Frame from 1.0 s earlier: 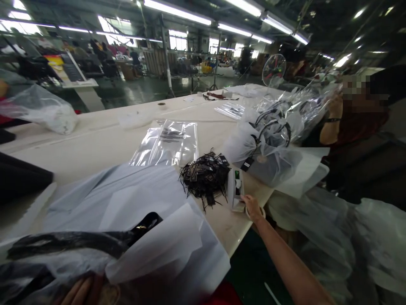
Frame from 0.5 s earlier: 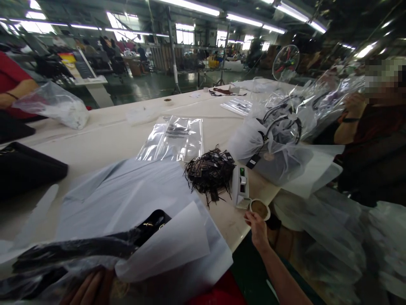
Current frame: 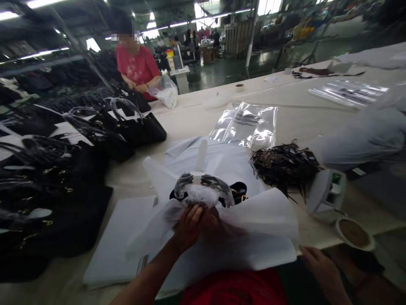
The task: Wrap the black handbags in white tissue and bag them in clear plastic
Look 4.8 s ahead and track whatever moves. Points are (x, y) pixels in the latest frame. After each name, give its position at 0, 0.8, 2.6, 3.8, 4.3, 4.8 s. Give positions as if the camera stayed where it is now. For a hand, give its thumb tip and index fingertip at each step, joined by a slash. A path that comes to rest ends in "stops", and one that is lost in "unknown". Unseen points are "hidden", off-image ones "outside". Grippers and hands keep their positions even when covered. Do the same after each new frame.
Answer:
black handbag wrapped in white tissue: (206, 212) (206, 216) (207, 221) (206, 202) stops
black hang tag with string: hidden hidden hidden (320, 159) (316, 162) (322, 218)
left hand: (201, 219)/(208, 211) (199, 233)/(207, 225) (198, 247)/(203, 240) unknown
right hand: (290, 255)/(295, 264) (202, 215)/(206, 229) (225, 241)/(224, 248) (314, 169)/(304, 167) (318, 167)/(316, 169) (328, 191)/(325, 187)

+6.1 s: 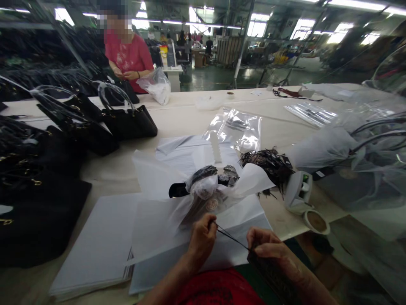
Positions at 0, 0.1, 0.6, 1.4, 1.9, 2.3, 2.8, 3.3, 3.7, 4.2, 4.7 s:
black hang tag with string: (268, 271) (260, 267) (216, 242) (216, 237) (209, 220) (209, 220) (203, 225) (197, 222) (196, 222) (196, 208) (196, 233)
left hand: (215, 223)/(219, 222) (212, 224)/(218, 223) (211, 225)/(215, 220) (196, 210)/(193, 197) (188, 206)/(192, 199) (184, 194)/(190, 189) (182, 197)/(180, 199) (180, 196)/(179, 200) (181, 209)/(181, 211) (187, 212)/(190, 220) (186, 216)/(188, 226)
right hand: (255, 249)/(251, 246) (247, 252)/(243, 245) (213, 229)/(209, 229) (213, 214)/(211, 220) (195, 193)/(193, 196) (191, 194)/(194, 200) (194, 206)/(193, 202) (196, 197)/(192, 199) (198, 201)/(193, 203) (206, 211)/(195, 200) (197, 225)/(198, 214)

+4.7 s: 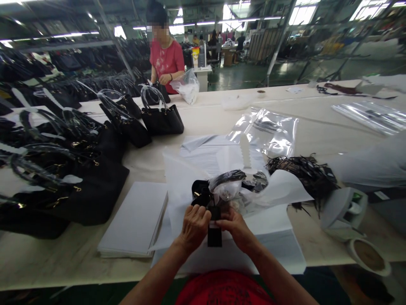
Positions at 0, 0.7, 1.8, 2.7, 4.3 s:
black hang tag with string: (214, 230) (218, 215) (214, 205) (209, 210) (227, 219)
left hand: (206, 212)/(207, 222) (212, 235)/(209, 238) (213, 231)/(216, 220) (202, 225)/(203, 222) (197, 208)/(190, 185)
right hand: (216, 223)/(217, 212) (219, 216)/(220, 216) (214, 211)/(214, 227) (221, 210)/(222, 215) (238, 215)/(239, 212)

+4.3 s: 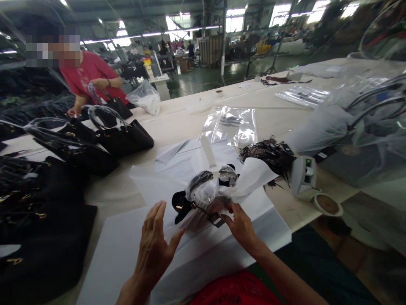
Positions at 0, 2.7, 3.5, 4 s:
black handbag wrapped in white tissue: (204, 203) outside outside outside
black hang tag with string: (216, 220) (336, 166) stops
left hand: (179, 224)/(166, 202) outside outside (404, 114)/outside
right hand: (225, 213)/(225, 209) (349, 207)/(339, 202) unknown

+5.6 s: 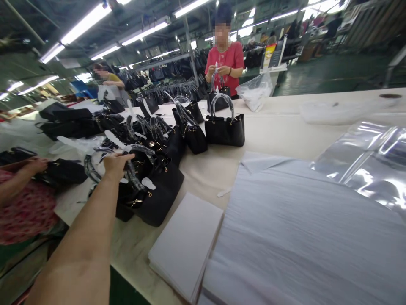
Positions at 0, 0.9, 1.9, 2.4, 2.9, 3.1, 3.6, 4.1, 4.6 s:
black handbag with gold emblem: (119, 200) hidden (369, 249) (349, 241) (337, 240) stops
white tissue sheet: (311, 233) outside outside outside outside outside outside outside outside

